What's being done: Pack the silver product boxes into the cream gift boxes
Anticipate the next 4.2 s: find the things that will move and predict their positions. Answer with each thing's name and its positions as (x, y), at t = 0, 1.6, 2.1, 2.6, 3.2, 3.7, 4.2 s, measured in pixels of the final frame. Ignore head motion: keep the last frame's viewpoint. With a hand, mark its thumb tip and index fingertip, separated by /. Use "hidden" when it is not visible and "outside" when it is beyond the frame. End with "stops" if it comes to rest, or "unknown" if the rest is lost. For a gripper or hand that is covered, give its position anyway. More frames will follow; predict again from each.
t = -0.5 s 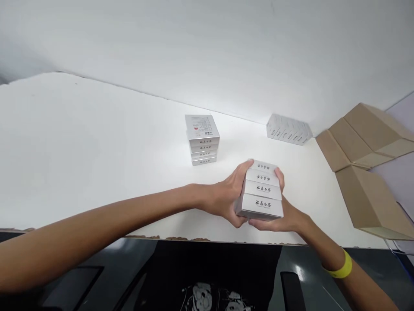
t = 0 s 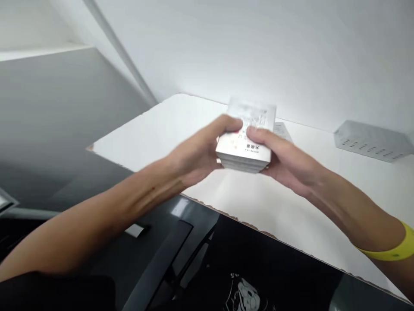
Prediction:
stack of four silver boxes: (247, 136) (217, 135) stops
cream gift box: (408, 173) hidden hidden outside (332, 202) (334, 215) (343, 220)
left hand: (245, 119)/(258, 135) (250, 197)/(249, 202) (254, 210)/(260, 202) (273, 215)/(278, 209) (278, 213)/(276, 214) (286, 218)/(281, 223) (284, 201)/(279, 210)
right hand: (231, 138)/(223, 139) (334, 185)/(335, 188) unknown

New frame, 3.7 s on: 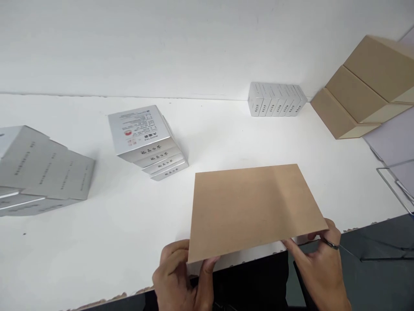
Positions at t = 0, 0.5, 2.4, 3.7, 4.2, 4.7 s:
cream gift box: (252, 214) (257, 222) (269, 182) stops
silver product box: (140, 133) (140, 133) (149, 127) (222, 191) (244, 186) (253, 203)
left hand: (206, 245)/(200, 258) (172, 248)/(182, 253) (101, 101)/(21, 71) (187, 156)/(208, 163) (250, 177)/(235, 170) (264, 240)/(259, 197)
right hand: (282, 233)/(306, 227) (319, 244)/(314, 241) (342, 273)/(327, 253) (322, 273)/(319, 267) (305, 269)/(300, 271) (301, 271)/(295, 274)

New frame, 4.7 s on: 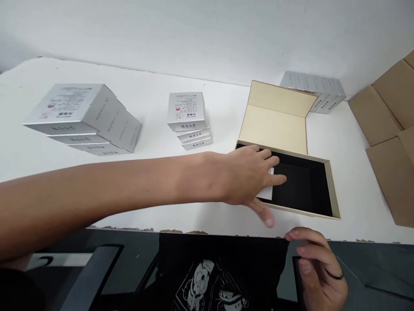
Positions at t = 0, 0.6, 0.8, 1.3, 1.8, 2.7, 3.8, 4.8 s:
cream gift box: (288, 167) (283, 168) (281, 169) (280, 171) (280, 170) (282, 169) (280, 170) (278, 173)
silver product box: (265, 186) (253, 193) (253, 193) (253, 193) (253, 193) hidden hidden hidden
silver product box: (186, 111) (186, 111) (186, 111) (190, 108) (215, 136) (268, 194) (254, 189) (254, 189)
silver product box: (193, 135) (193, 135) (193, 135) (193, 135) (193, 135) (193, 135) hidden (298, 184)
silver product box: (197, 143) (197, 143) (197, 143) (197, 143) (197, 143) (197, 143) (197, 143) (198, 132)
left hand: (270, 219)/(271, 183) (270, 179)/(268, 159) (217, 121)/(194, 82) (206, 129)/(179, 103) unknown
right hand: (301, 256)/(295, 256) (309, 217)/(318, 200) (302, 221)/(325, 197) (293, 217)/(324, 197) (291, 217)/(322, 198) (289, 216)/(326, 198) (290, 214)/(324, 196) (290, 215)/(331, 196)

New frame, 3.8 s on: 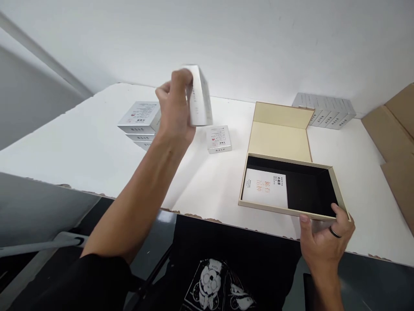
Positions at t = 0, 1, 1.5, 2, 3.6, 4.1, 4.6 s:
cream gift box: (288, 173) (286, 174) (285, 170) (281, 147) hidden hidden (288, 164)
silver product box: (219, 138) (222, 137) (214, 127) hidden hidden hidden (284, 190)

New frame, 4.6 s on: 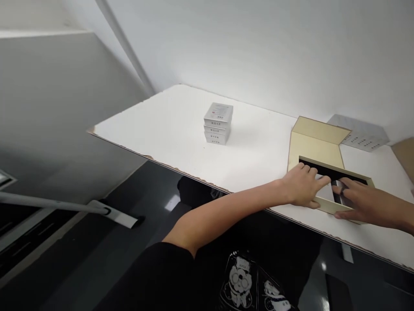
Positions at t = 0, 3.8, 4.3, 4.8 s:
cream gift box: (327, 170) hidden hidden (215, 108)
cream gift box: hidden hidden outside (290, 181)

